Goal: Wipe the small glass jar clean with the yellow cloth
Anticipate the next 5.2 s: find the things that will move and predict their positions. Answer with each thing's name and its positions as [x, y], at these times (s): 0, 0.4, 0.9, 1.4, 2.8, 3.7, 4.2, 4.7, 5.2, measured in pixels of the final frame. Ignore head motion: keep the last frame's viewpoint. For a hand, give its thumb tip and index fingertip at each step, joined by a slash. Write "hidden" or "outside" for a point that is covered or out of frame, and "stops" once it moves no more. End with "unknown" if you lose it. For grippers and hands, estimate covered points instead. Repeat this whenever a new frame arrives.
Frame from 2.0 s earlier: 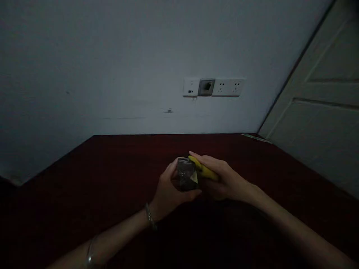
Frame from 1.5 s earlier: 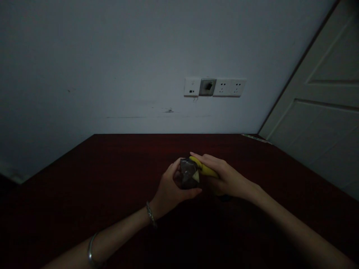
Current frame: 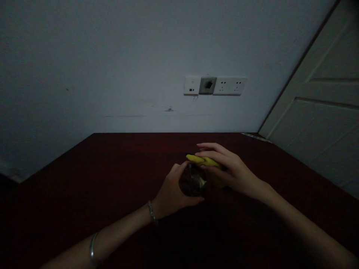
small faceted glass jar: [192, 181] [190, 185] [191, 180] [191, 190] [187, 179] [182, 174] [185, 174] [181, 171] [186, 178]
yellow cloth: [204, 162] [189, 179] [217, 167] [190, 187] [203, 169] [192, 186] [204, 168] [192, 181] [193, 175]
left hand: [203, 200]/[193, 165] [201, 199]/[194, 166] [201, 199]/[193, 164] [203, 207]/[197, 173] [197, 194]/[189, 170] [193, 185]/[186, 166] [193, 187]/[183, 166] [191, 182]/[183, 164] [193, 193]/[184, 166]
right hand: [206, 168]/[197, 156] [197, 186]/[186, 181] [218, 166]/[210, 155] [199, 191]/[188, 186] [197, 163]/[193, 155] [193, 187]/[186, 178] [199, 171]/[194, 161] [191, 185]/[184, 172] [194, 179]/[187, 167]

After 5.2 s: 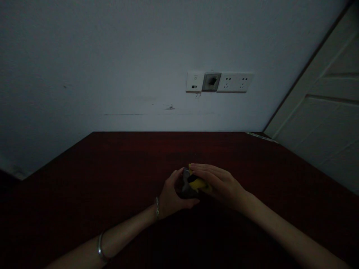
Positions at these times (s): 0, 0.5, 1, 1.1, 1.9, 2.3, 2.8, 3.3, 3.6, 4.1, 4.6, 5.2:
small faceted glass jar: [188, 184] [188, 176] [187, 185] [186, 187] [189, 186] [190, 175] [187, 183] [186, 179] [188, 179] [187, 179] [187, 178] [190, 176]
yellow cloth: [198, 183] [201, 198] [196, 192] [195, 198] [200, 189] [191, 206] [201, 187] [204, 191] [206, 184] [212, 170] [204, 170] [199, 167]
left hand: [197, 202]/[187, 170] [196, 191]/[189, 169] [199, 205]/[189, 170] [200, 204]/[192, 171] [200, 206]/[190, 171] [194, 188]/[188, 168] [199, 200]/[189, 170] [196, 193]/[187, 168] [197, 194]/[185, 168] [196, 194]/[185, 169] [200, 190]/[192, 175] [201, 184]/[193, 176]
right hand: [199, 187]/[191, 173] [199, 206]/[189, 188] [199, 192]/[189, 182] [200, 194]/[189, 187] [199, 192]/[191, 179] [194, 204]/[185, 199] [199, 192]/[192, 177] [201, 197]/[193, 180] [201, 187]/[194, 173] [213, 156]/[211, 157] [197, 188]/[196, 156] [190, 204]/[193, 152]

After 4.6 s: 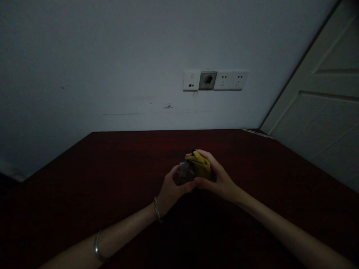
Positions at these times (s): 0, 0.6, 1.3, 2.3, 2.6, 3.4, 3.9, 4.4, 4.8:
yellow cloth: [201, 164] [196, 162] [200, 161] [203, 170] [206, 165] [201, 169] [205, 168] [205, 172] [210, 171]
left hand: [197, 182]/[190, 170] [198, 177]/[191, 171] [197, 198]/[183, 158] [197, 190]/[184, 162] [196, 189]/[184, 163] [196, 187]/[184, 164] [196, 189]/[184, 164] stops
right hand: [194, 180]/[194, 152] [189, 195]/[190, 148] [188, 185]/[195, 145] [198, 162]/[192, 149] [199, 160]/[196, 147] [197, 173]/[189, 159] [199, 170]/[191, 159] [197, 172]/[193, 161] [200, 172]/[195, 162]

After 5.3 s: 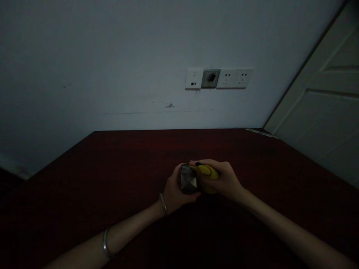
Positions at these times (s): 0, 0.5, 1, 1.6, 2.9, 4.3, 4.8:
small faceted glass jar: [188, 179] [188, 179] [185, 185] [191, 184] [187, 176] [183, 173] [188, 177]
yellow cloth: [207, 175] [211, 168] [189, 176] [199, 164] [201, 168] [201, 177] [202, 169]
left hand: [200, 194]/[188, 166] [198, 194]/[186, 164] [198, 195]/[189, 175] [200, 199]/[189, 166] [198, 189]/[185, 165] [195, 183]/[186, 167] [199, 188]/[190, 166]
right hand: [200, 177]/[193, 164] [205, 172]/[196, 161] [190, 184]/[176, 175] [194, 170]/[185, 163] [196, 173]/[189, 164] [201, 183]/[189, 174] [197, 175]/[187, 163]

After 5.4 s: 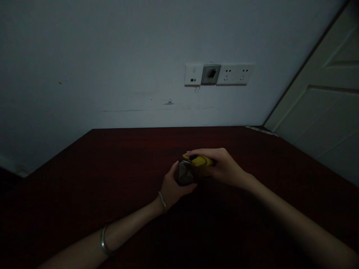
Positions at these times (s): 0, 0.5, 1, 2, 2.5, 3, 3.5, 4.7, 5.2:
yellow cloth: [201, 163] [191, 178] [198, 181] [189, 182] [198, 167] [204, 163] [193, 175] [203, 161] [194, 182]
right hand: [199, 167]/[185, 157] [195, 178]/[180, 170] [198, 184]/[183, 179] [191, 184]/[176, 177] [192, 168]/[185, 161] [197, 163]/[190, 152] [198, 177]/[180, 169] [198, 163]/[189, 155] [195, 185]/[178, 179]

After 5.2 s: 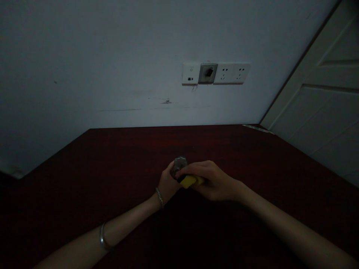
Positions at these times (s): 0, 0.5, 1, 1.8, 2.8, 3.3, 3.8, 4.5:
small faceted glass jar: [179, 167] [181, 171] [181, 170] [182, 170] [190, 162] [182, 169] [180, 168] [184, 173]
yellow cloth: [191, 181] [197, 167] [202, 162] [201, 167] [202, 163] [197, 166] [199, 171] [208, 164]
left hand: [192, 178]/[185, 164] [193, 181]/[185, 162] [194, 182]/[185, 163] [196, 187]/[188, 161] [197, 198]/[186, 152] [194, 192]/[184, 156] [195, 188]/[183, 155] [195, 194]/[183, 156]
right hand: [192, 184]/[177, 178] [194, 169]/[185, 160] [196, 161]/[191, 153] [196, 178]/[187, 143] [188, 177]/[190, 141] [184, 192]/[185, 145] [193, 174]/[189, 144] [200, 165]/[192, 154]

